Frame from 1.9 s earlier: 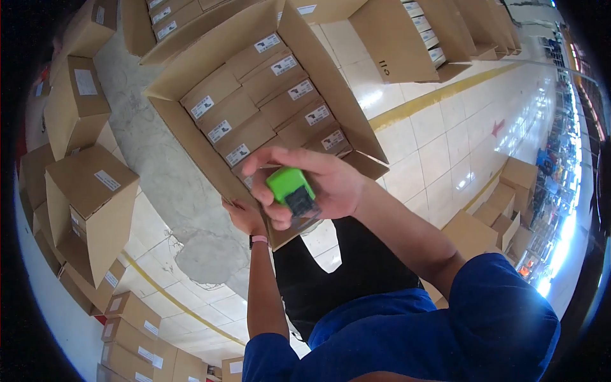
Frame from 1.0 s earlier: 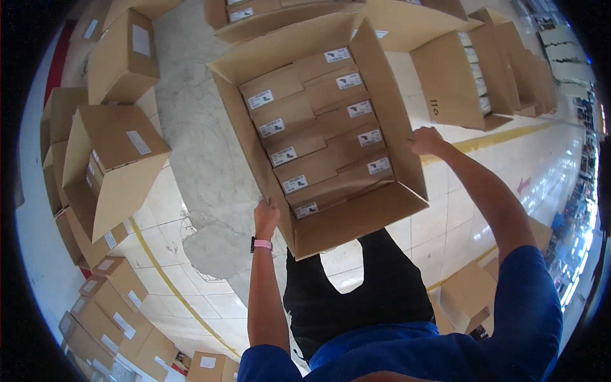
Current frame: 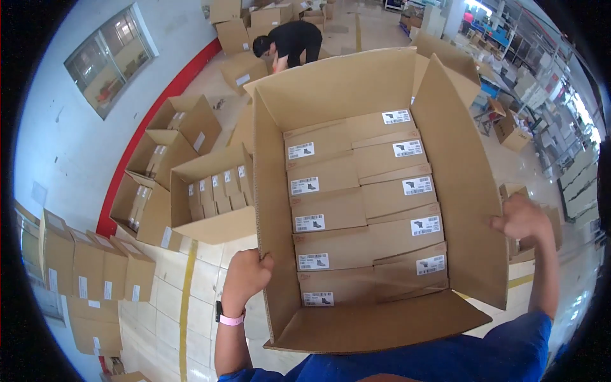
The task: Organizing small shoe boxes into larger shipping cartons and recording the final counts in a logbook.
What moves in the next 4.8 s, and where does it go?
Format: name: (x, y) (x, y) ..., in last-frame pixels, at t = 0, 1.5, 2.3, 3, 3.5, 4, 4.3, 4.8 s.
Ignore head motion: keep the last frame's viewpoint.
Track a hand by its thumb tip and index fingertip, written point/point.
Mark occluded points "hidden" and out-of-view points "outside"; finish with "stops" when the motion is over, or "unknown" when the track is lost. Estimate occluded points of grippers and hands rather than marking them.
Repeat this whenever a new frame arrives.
green and black hand stamp: hidden hidden (396, 30) (456, 144) (536, 183) (523, 148) (530, 165) (513, 169)
large cardboard carton of shoe boxes: (370, 210) outside (256, 50) stops
left hand: (271, 256)/(262, 264) (233, 11)/(232, 19) outside (410, 6)/(412, 12) (449, 50)/(447, 55) (434, 84)/(431, 87) (450, 118)/(451, 112) (442, 106)/(439, 108)
right hand: (491, 218)/(509, 219) outside (386, 23)/(387, 29) (464, 146)/(454, 141) (538, 180)/(533, 181) (526, 147)/(519, 146) (530, 162)/(527, 166) (515, 164)/(511, 169)

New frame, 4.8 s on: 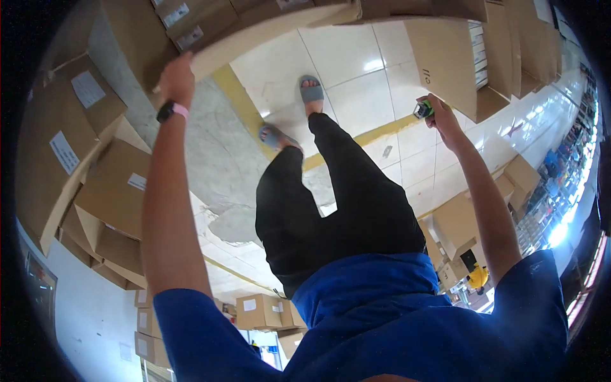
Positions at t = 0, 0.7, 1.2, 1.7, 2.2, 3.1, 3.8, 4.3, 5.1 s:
green and black hand stamp: (423, 110) (400, 178) (368, 108) (295, 78) (217, 44) (170, 9) outside outside outside
left hand: (190, 58)/(192, 56) (241, 116)/(240, 111) (228, 139)/(217, 143) (208, 119)/(206, 121) (186, 125)/(185, 116) (212, 102)/(208, 111) (219, 96)/(213, 103) (225, 95)/(218, 101) (231, 97)/(225, 93)
right hand: (433, 98)/(421, 105) (403, 169)/(400, 171) (371, 97)/(375, 100) (300, 61)/(310, 69) (215, 48)/(220, 40) (169, 12)/(175, 1) outside outside outside

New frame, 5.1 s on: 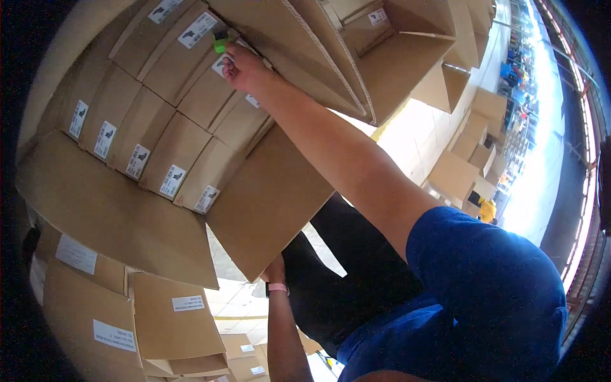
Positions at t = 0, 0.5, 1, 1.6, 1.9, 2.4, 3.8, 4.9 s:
green and black hand stamp: (221, 42) (267, 82) (260, 161) (259, 227) (241, 214) (383, 171) hidden hidden
left hand: (274, 245)/(261, 240) (281, 239)/(271, 238) (269, 240)/(269, 232) (263, 252)/(263, 233) (265, 249)/(267, 232) (288, 268)/(287, 251) (376, 120)/(367, 119) (314, 114)/(300, 121)
right hand: (224, 47)/(225, 46) (267, 96)/(268, 90) (263, 158)/(255, 152) (259, 226)/(250, 228) (241, 203)/(227, 205) (389, 161)/(370, 153) (463, 28)/(458, 23) (470, 36)/(464, 30)

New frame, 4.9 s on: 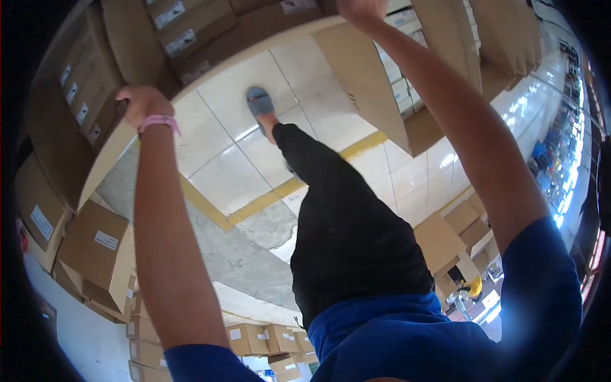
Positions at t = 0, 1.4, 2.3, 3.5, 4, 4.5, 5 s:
green and black hand stamp: hidden (198, 71) (166, 39) outside outside outside outside
left hand: (136, 102)/(125, 107) (102, 107)/(113, 133) (102, 91)/(116, 113) (103, 94)/(116, 114) (107, 82)/(124, 101) (110, 56)/(126, 81) (105, 69)/(120, 95)
right hand: outside (200, 72)/(199, 64) (170, 33)/(176, 23) outside outside outside outside

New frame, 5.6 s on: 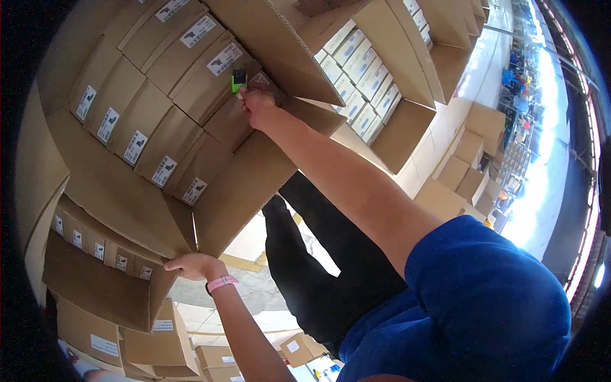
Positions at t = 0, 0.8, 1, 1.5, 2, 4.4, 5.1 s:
green and black hand stamp: (239, 81) (219, 176) (237, 177) (238, 181) (300, 128) (133, 306) (168, 294)
left hand: (166, 240)/(187, 239) (181, 255)/(186, 239) (224, 223)/(217, 210) (211, 245)/(211, 205) (262, 250)/(261, 236) (190, 348)/(190, 342) unknown
right hand: (266, 68)/(275, 67) (219, 170)/(211, 168) (228, 174)/(218, 176) (231, 179)/(222, 178) (310, 119)/(295, 105) (134, 309)/(126, 298) (171, 296)/(171, 289)

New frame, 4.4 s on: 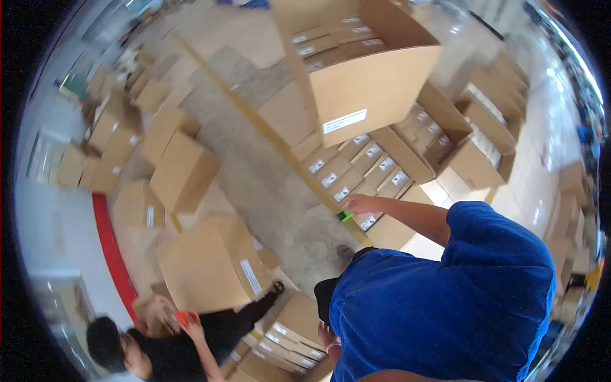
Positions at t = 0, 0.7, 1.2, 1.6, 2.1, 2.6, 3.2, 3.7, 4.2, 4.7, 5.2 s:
green and black hand stamp: (345, 215) (379, 222) (354, 156) (339, 169) (264, 166) (319, 186) (337, 147) (375, 133) (356, 75) (359, 108) (334, 61)
left hand: (321, 323)/(324, 319) (243, 114)/(248, 115) (266, 15)/(271, 15) outside outside outside outside outside outside outside outside
right hand: (347, 213)/(342, 208) (384, 220)/(383, 221) (357, 157)/(359, 158) (339, 170)/(343, 173) (269, 168)/(270, 171) (317, 190)/(319, 191) (336, 149)/(336, 159) (371, 130)/(378, 146) (360, 76)/(369, 73) (369, 106)/(373, 105) (342, 64)/(345, 63)

